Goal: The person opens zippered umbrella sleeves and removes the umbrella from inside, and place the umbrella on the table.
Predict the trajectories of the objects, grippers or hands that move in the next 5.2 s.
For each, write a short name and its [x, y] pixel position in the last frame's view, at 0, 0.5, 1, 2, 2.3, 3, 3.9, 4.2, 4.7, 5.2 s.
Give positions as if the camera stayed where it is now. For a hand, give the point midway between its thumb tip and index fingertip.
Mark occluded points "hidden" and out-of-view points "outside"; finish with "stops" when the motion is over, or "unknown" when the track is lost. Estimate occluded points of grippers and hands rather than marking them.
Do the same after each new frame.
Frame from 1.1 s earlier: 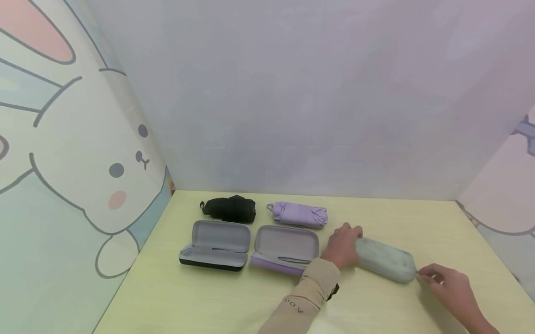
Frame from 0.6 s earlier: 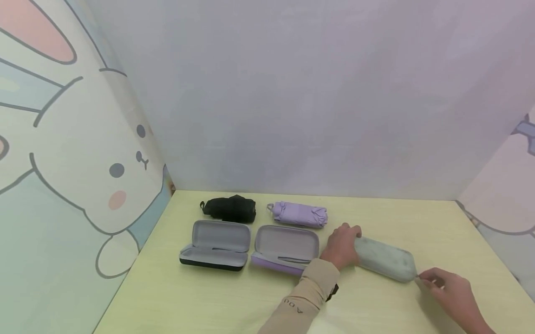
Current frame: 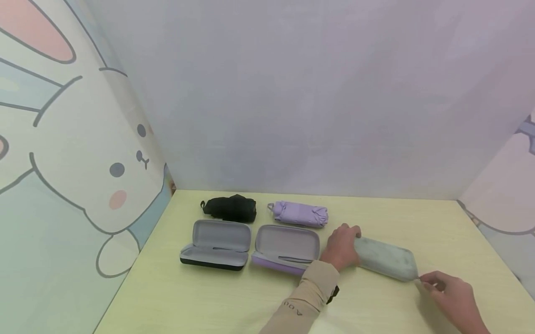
gray-green zippered umbrella case: [384, 258] [383, 258] [382, 257] [380, 255] [380, 254] [380, 254] [380, 254] [381, 254] [384, 263] [381, 273]
left hand: [362, 253] [362, 253] [361, 252] [361, 253] [361, 253] [360, 253] [360, 255] [363, 254] [373, 262] [375, 289]
right hand: [431, 287] [427, 289] [420, 288] [399, 283] [388, 281] [374, 278] [384, 279] [403, 273] [414, 253] [404, 256]

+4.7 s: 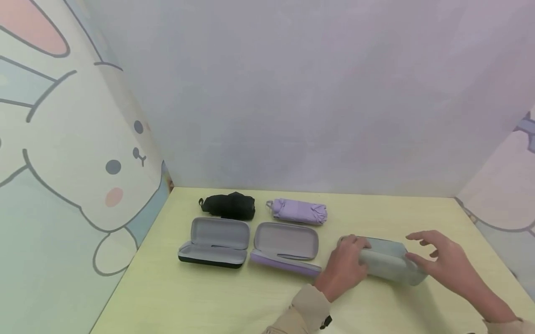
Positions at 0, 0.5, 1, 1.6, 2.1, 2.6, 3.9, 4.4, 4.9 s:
gray-green zippered umbrella case: [383, 261] [380, 271] [380, 273] [381, 273] [379, 273] [380, 273] [374, 273] [374, 274] [373, 267]
light blue folded umbrella: [383, 247] [383, 247] [383, 247] [375, 252] [375, 252] [378, 249] [375, 216] [368, 220] [367, 221]
left hand: [372, 260] [374, 287] [370, 300] [368, 297] [367, 295] [368, 295] [366, 295] [366, 296] [363, 293]
right hand: [413, 251] [403, 254] [396, 259] [394, 261] [395, 259] [399, 255] [394, 223] [386, 225] [386, 228]

